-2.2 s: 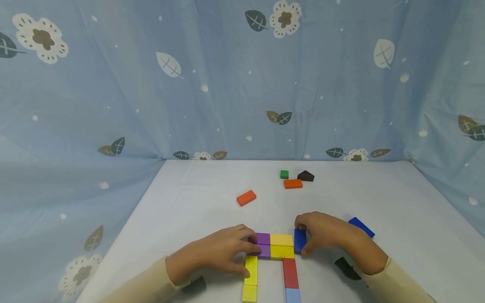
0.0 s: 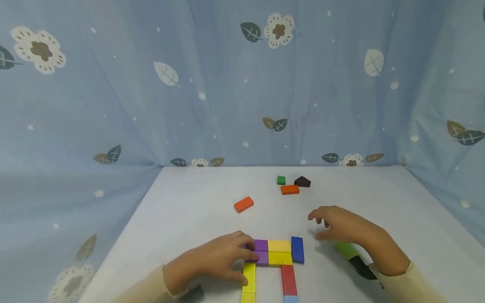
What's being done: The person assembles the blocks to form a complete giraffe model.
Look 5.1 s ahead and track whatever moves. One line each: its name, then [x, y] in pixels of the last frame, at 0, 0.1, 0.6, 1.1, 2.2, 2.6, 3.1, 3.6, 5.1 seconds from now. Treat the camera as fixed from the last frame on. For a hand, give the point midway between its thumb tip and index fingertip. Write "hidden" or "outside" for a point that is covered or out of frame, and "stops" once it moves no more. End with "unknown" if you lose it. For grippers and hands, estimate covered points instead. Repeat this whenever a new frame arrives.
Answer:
lime green rectangular block: [347, 252] [347, 252] [347, 252] [348, 252] [328, 237] [316, 231] [304, 226] [297, 225] [295, 225]
right hand: [312, 235] [327, 233] [355, 243] [347, 256] [328, 243] [315, 236] [302, 229] [295, 228] [295, 229]

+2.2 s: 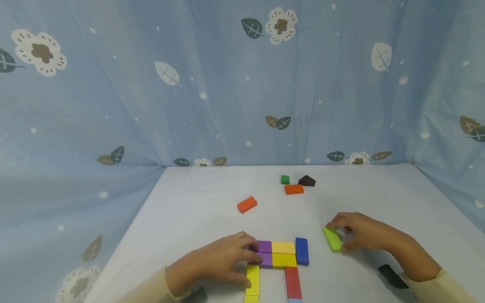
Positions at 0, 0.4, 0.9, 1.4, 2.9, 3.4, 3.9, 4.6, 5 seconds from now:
lime green rectangular block: [333, 239] [320, 232] [308, 227] [301, 226] stops
right hand: [333, 245] [320, 238] [306, 230] [299, 229] [299, 229] [299, 229] [299, 230] [316, 221] [345, 227]

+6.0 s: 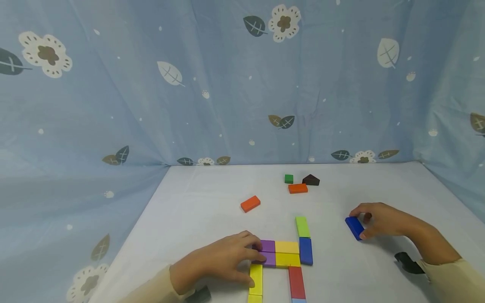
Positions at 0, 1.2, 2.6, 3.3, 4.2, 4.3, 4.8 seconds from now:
dark blue rectangular block: [355, 228] [325, 213] [305, 207] [300, 207] stops
right hand: [356, 230] [323, 217] [304, 206] [298, 206] [298, 208] stops

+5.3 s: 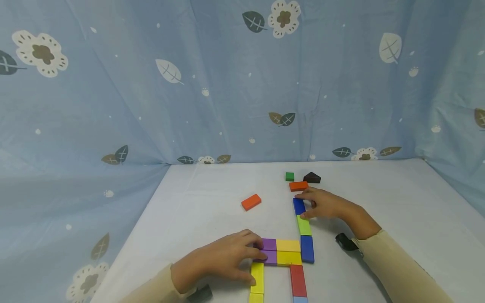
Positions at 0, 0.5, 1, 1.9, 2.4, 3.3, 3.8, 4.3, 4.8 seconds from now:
right hand: [296, 210] [300, 200] [299, 192] stops

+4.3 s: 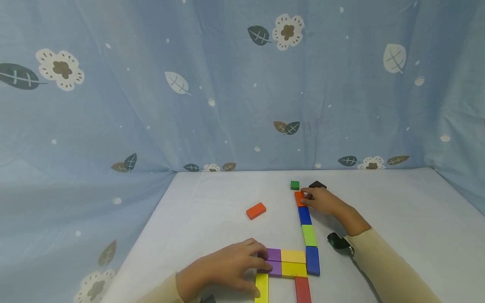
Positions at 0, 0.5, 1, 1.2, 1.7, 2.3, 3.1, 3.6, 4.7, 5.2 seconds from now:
right hand: [301, 198] [301, 199] [301, 198] [301, 196] [298, 182] [294, 185] [295, 188] [296, 189] [307, 183] [306, 182]

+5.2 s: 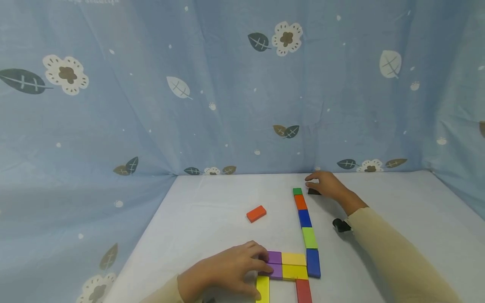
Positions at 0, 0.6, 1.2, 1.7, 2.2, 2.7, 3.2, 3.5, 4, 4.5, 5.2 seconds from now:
right hand: [305, 185] [294, 191] [294, 189] [309, 185] [316, 190] [314, 191] stops

